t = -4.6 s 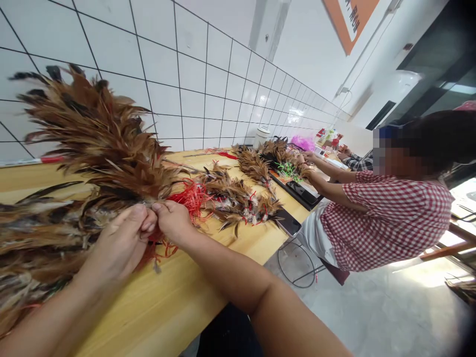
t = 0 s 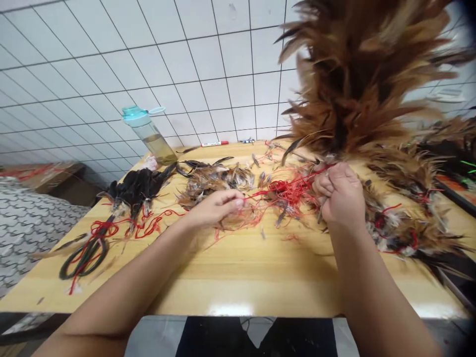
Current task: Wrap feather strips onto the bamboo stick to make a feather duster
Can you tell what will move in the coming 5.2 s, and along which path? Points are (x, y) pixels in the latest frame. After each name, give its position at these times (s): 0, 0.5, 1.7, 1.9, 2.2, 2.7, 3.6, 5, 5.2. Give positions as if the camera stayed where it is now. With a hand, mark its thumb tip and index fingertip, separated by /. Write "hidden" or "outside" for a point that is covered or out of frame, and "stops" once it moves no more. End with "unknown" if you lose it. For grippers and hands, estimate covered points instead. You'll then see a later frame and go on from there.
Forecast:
brown feather duster on a stick: (361, 69) (415, 82) outside outside outside outside (241, 130) (272, 124) (279, 118)
long red string: (249, 197) (227, 196) (233, 197) (233, 197) (243, 247) (243, 247) (243, 247) (243, 247) (260, 248)
left hand: (247, 204)/(245, 209) (195, 189)/(196, 191) unknown
right hand: (333, 160)/(333, 181) (381, 151)/(369, 168) outside outside (459, 200)/(463, 230) (467, 242)/(462, 268) (271, 183)/(275, 194) (291, 182)/(291, 196) (292, 182)/(291, 194)

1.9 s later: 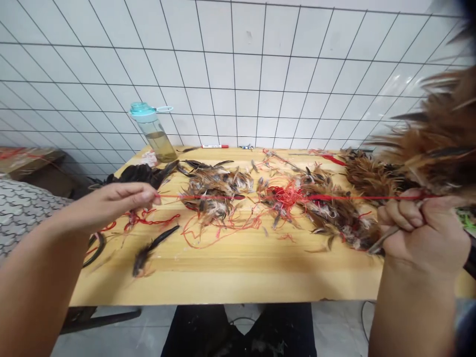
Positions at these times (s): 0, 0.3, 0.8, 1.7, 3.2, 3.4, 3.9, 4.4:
brown feather duster on a stick: (443, 134) (445, 135) outside (252, 141) (278, 138) (284, 135) (290, 129) (303, 124)
long red string: (242, 197) (252, 240) (252, 240) (252, 240) (252, 240) (267, 240) (268, 232) (266, 232)
left hand: (157, 199)/(158, 202) (223, 196)/(228, 196) (338, 235)/(334, 230) (270, 199)/(277, 199) (261, 192)/(260, 183) (280, 209)/(279, 198) (282, 210)/(279, 211) (283, 211)/(286, 204)
right hand: (430, 186)/(419, 210) (404, 208)/(406, 229) (408, 237)/(406, 256) (274, 188)/(275, 198) (290, 188)/(288, 200) (291, 188)/(288, 199) (296, 187)/(293, 198) (302, 187)/(296, 197)

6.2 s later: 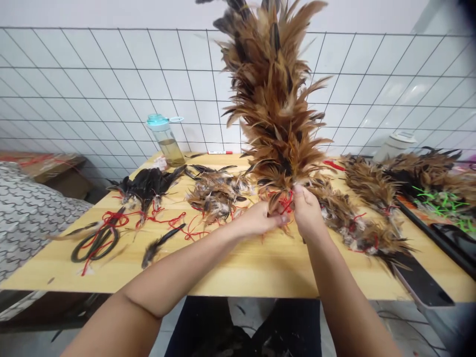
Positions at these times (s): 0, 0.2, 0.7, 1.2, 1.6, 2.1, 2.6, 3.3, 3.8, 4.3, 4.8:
brown feather duster on a stick: (274, 104) (273, 124) (243, 163) (243, 180) (242, 186) (244, 182) (249, 182) (250, 181) (249, 170) (216, 202) (228, 199)
long red string: (279, 210) (256, 213) (199, 186) (165, 173) (164, 168) (202, 171) (181, 160) (182, 157) (152, 151) (79, 139) (152, 109)
left hand: (289, 222)/(285, 221) (260, 218)/(252, 222) (167, 163)/(165, 163) (151, 146)/(159, 133) (166, 132)/(185, 116) (190, 122)/(195, 109) (166, 112)/(169, 98) (192, 106)/(189, 104) unknown
right hand: (293, 184)/(293, 201) (293, 189)/(297, 208) (277, 202)/(274, 208) (284, 210)/(284, 220) (285, 211)/(284, 219) (286, 211)/(284, 221) (289, 216)/(292, 225) (289, 218)/(291, 228) (289, 220)/(282, 230) (274, 231)/(270, 239) (274, 224)/(271, 231)

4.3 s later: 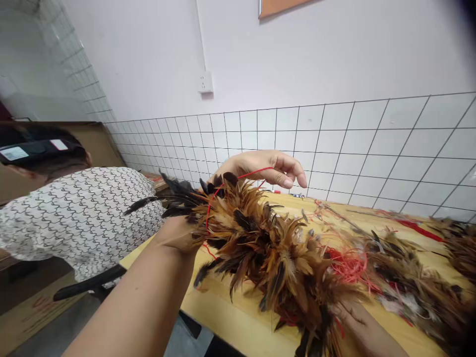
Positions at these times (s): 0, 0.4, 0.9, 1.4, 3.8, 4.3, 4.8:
brown feather duster on a stick: (264, 243) (274, 243) (275, 245) hidden (259, 218) (250, 253) (247, 263)
long red string: (217, 193) (250, 175) (277, 224) (307, 230) (292, 233) (282, 245) (268, 262)
left hand: (299, 182)/(304, 177) (278, 169)/(288, 162) (297, 233)/(310, 224) (321, 241)/(328, 235) (244, 244)/(257, 231) unknown
right hand: (329, 303)/(321, 311) (328, 292)/(322, 300) (325, 284)/(322, 296) unknown

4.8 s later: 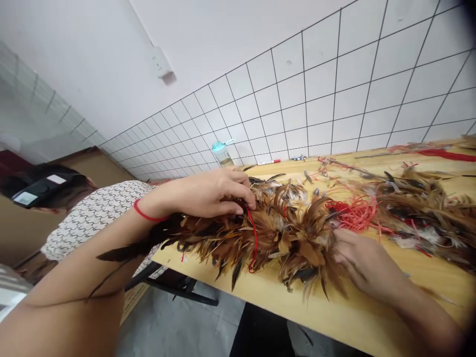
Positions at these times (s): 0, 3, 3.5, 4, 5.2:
brown feather duster on a stick: (249, 236) hidden hidden (424, 104) (302, 151)
long red string: (254, 233) (352, 88) (302, 108) (244, 225) (253, 230)
left hand: (243, 211)/(253, 213) (357, 195)/(358, 177) (255, 158)/(251, 161) (231, 186)/(227, 183) (315, 207)/(319, 218)

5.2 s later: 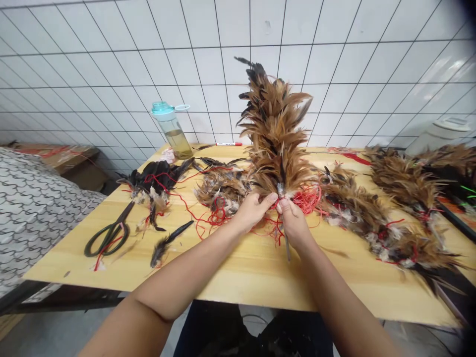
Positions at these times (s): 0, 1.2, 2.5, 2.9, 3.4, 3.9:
brown feather duster on a stick: (274, 134) (287, 129) hidden (280, 148) (281, 120) (282, 126)
long red string: (212, 220) (212, 218) (218, 209) (265, 203) (226, 209) (226, 207)
left hand: (281, 194)/(280, 204) (279, 199)/(282, 200) (262, 192)/(261, 195) (264, 199)/(263, 201) (295, 220)/(292, 211) (276, 204)/(276, 212)

